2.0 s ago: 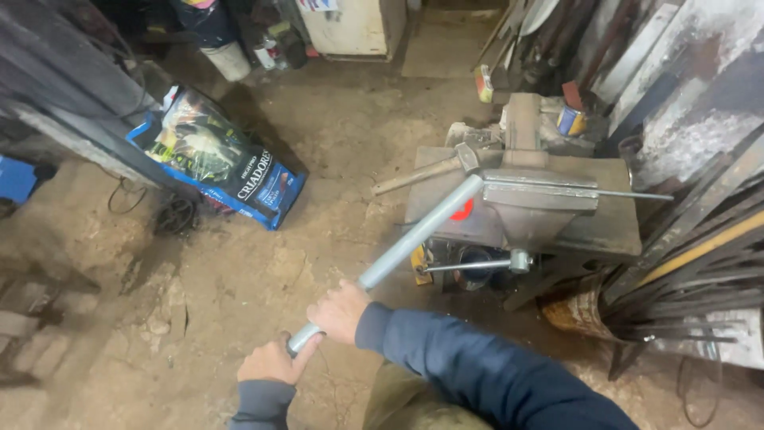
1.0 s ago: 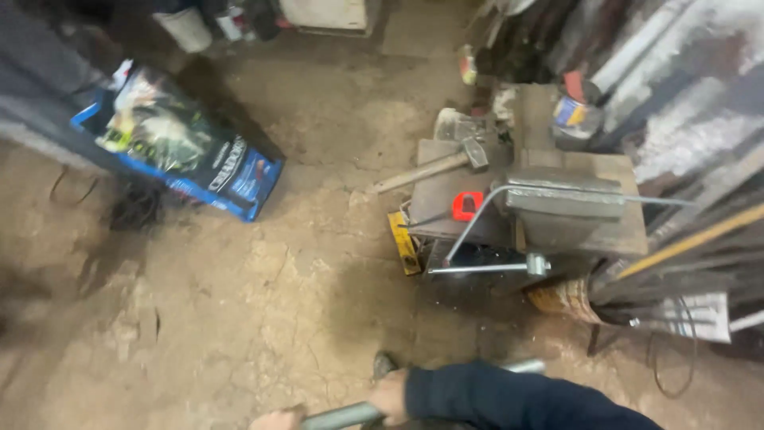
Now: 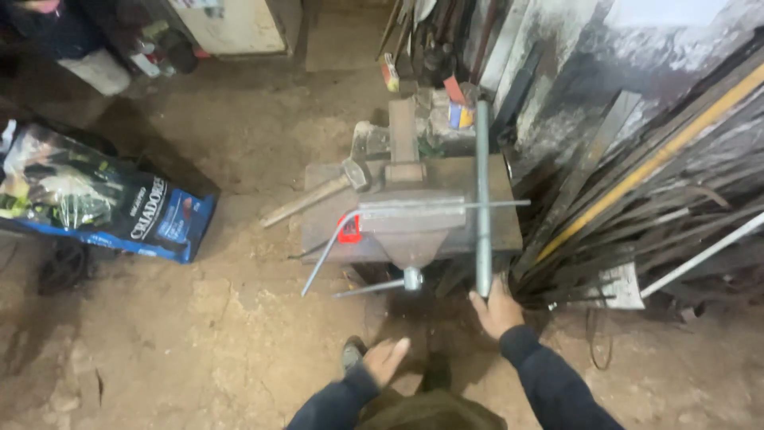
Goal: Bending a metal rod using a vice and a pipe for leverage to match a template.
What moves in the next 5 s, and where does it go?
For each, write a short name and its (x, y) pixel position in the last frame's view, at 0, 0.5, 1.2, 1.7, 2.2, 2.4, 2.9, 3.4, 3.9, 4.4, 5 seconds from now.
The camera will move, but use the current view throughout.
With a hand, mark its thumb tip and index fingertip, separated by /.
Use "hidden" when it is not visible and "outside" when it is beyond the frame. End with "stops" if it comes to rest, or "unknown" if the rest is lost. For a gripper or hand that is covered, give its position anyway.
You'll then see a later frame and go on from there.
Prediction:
grey metal pipe: (483, 201) (477, 158) stops
thin bent metal rod: (400, 208) (400, 208) (398, 204) (391, 193) (455, 280) outside outside outside outside outside outside
steel vice handle: (375, 288) (375, 288) (402, 290) (486, 276) (473, 276) stops
left hand: (401, 346)/(405, 348) (297, 311)/(313, 326) (349, 207)/(357, 228) (352, 190)/(352, 207) (405, 283)/(400, 269) (428, 427)/(427, 409) outside outside outside outside outside
right hand: (473, 293)/(491, 279) (469, 236)/(499, 229) (385, 293)/(391, 283) (491, 257)/(508, 251) (469, 412)/outside outside outside outside outside outside outside

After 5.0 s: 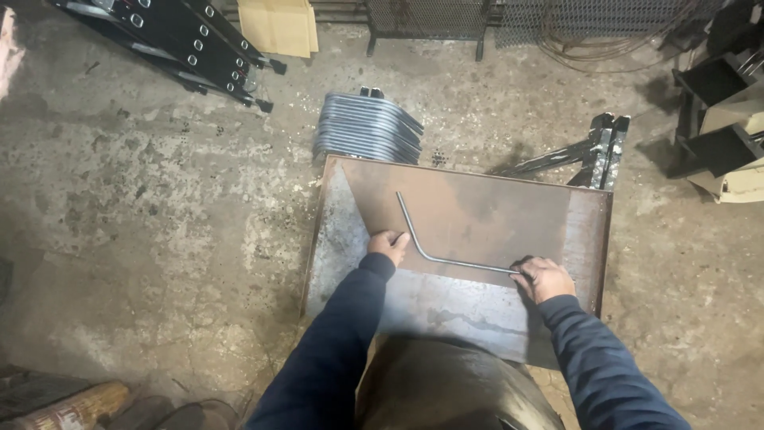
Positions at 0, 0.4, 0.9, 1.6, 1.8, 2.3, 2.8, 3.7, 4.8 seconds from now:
thin bent metal rod: (462, 264) (461, 263) (459, 260) outside outside outside outside outside outside
left hand: (409, 234)/(406, 244) (371, 300)/(371, 303) (407, 405)/(407, 406) outside outside outside outside outside outside
right hand: (514, 276)/(521, 269) (512, 279)/(517, 265) (506, 279)/(510, 260) outside outside outside outside outside outside

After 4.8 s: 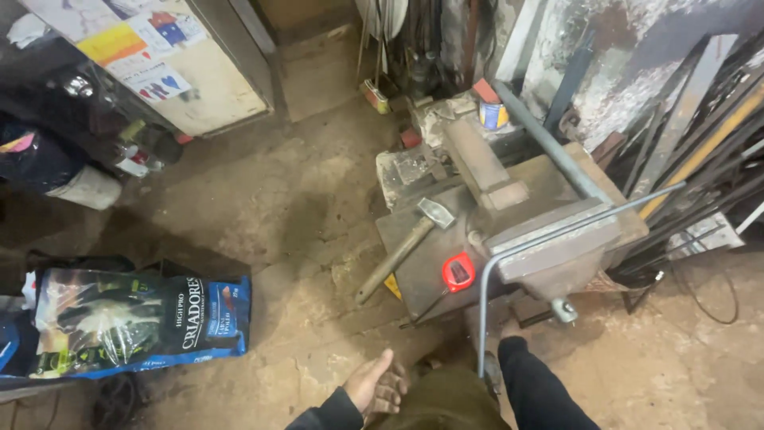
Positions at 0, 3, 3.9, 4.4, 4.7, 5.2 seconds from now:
grey metal pipe: (553, 148) outside outside outside outside (637, 400)
thin bent metal rod: (537, 241) (537, 241) (591, 253) (581, 262) stops
steel vice handle: (537, 318) (530, 349) stops
left hand: (382, 348)/(398, 370) outside outside outside unknown
right hand: (484, 305)/(484, 309) outside outside outside outside outside/(664, 424)

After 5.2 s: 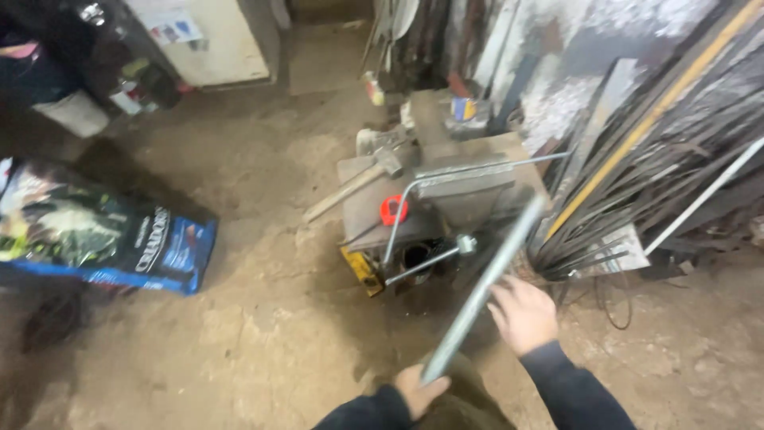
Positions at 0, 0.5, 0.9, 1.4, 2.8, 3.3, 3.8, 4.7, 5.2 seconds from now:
grey metal pipe: (483, 287) (516, 193) (504, 132) (490, 124) stops
thin bent metal rod: (451, 172) (451, 172) (451, 172) (451, 172) (480, 132) (594, 385) outside outside outside
steel vice handle: (425, 264) (425, 264) (425, 264) (421, 260) (518, 240) stops
left hand: (444, 379)/(436, 380) (450, 318)/(449, 325) (352, 331)/(370, 344) (383, 195)/(391, 212) (441, 134)/(430, 140) (599, 384)/(593, 359) outside outside outside
right hand: (489, 310)/(491, 291) (530, 274)/(543, 257) (514, 193)/(540, 176) (384, 304)/(388, 293) (580, 250)/(597, 255) outside outside outside outside

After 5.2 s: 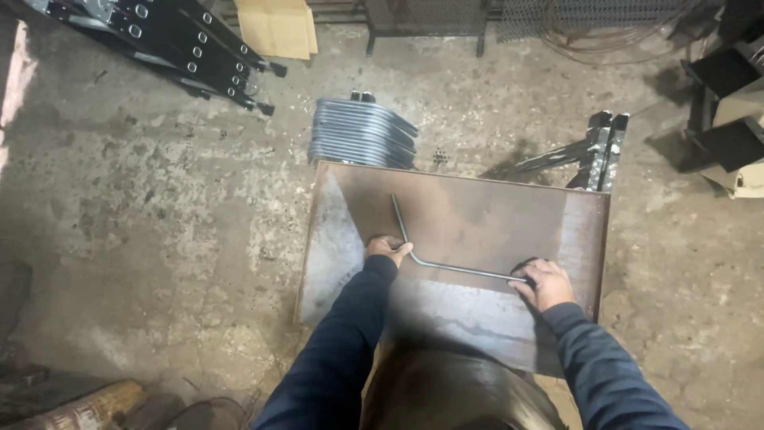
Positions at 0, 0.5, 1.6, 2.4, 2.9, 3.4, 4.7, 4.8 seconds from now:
thin bent metal rod: (456, 269) (453, 267) (447, 266) (399, 295) outside outside outside outside
left hand: (410, 244)/(401, 245) (410, 244)/(400, 245) (348, 293)/(346, 303) outside outside outside outside outside
right hand: (511, 283)/(517, 274) (509, 282)/(516, 274) (487, 285)/(494, 270) (427, 330)/(430, 329) outside outside outside outside

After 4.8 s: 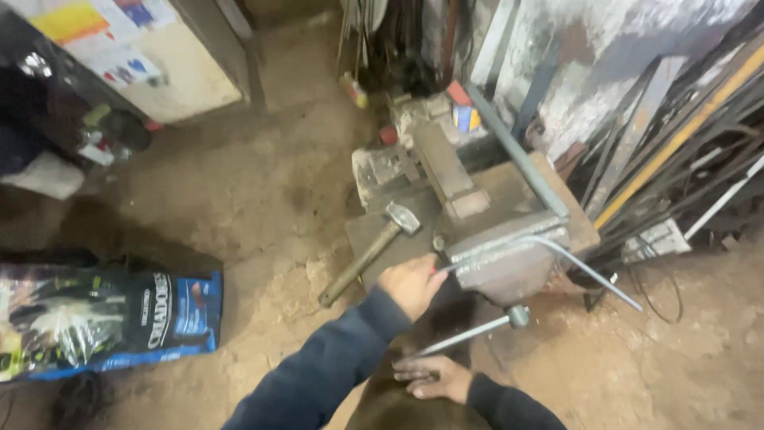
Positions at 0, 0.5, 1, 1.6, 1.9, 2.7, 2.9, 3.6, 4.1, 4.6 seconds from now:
steel vice handle: (456, 339) (453, 339) (453, 339) (453, 339) (453, 339) (453, 339) (456, 338) (559, 299) (524, 327) (453, 341)
red tape measure: (424, 267) (425, 275) (398, 364) (289, 357) (309, 339) (391, 281) stops
left hand: (438, 274)/(426, 264) (429, 308)/(415, 266) (389, 373)/(396, 329) (290, 368)/(294, 341) (306, 351)/(305, 328) (415, 318)/(407, 303) (438, 301)/(428, 290) (448, 279)/(438, 279) (449, 277)/(438, 277) (351, 268)/(345, 267)
right hand: (417, 391)/(398, 366) (445, 392)/(448, 375) (416, 364)/(420, 357) (424, 296)/(427, 299) (430, 300)/(426, 300) (423, 377)/(435, 372) (423, 374)/(432, 365) (565, 285)/(581, 280) (519, 314)/(536, 305) (448, 389)/(441, 372)

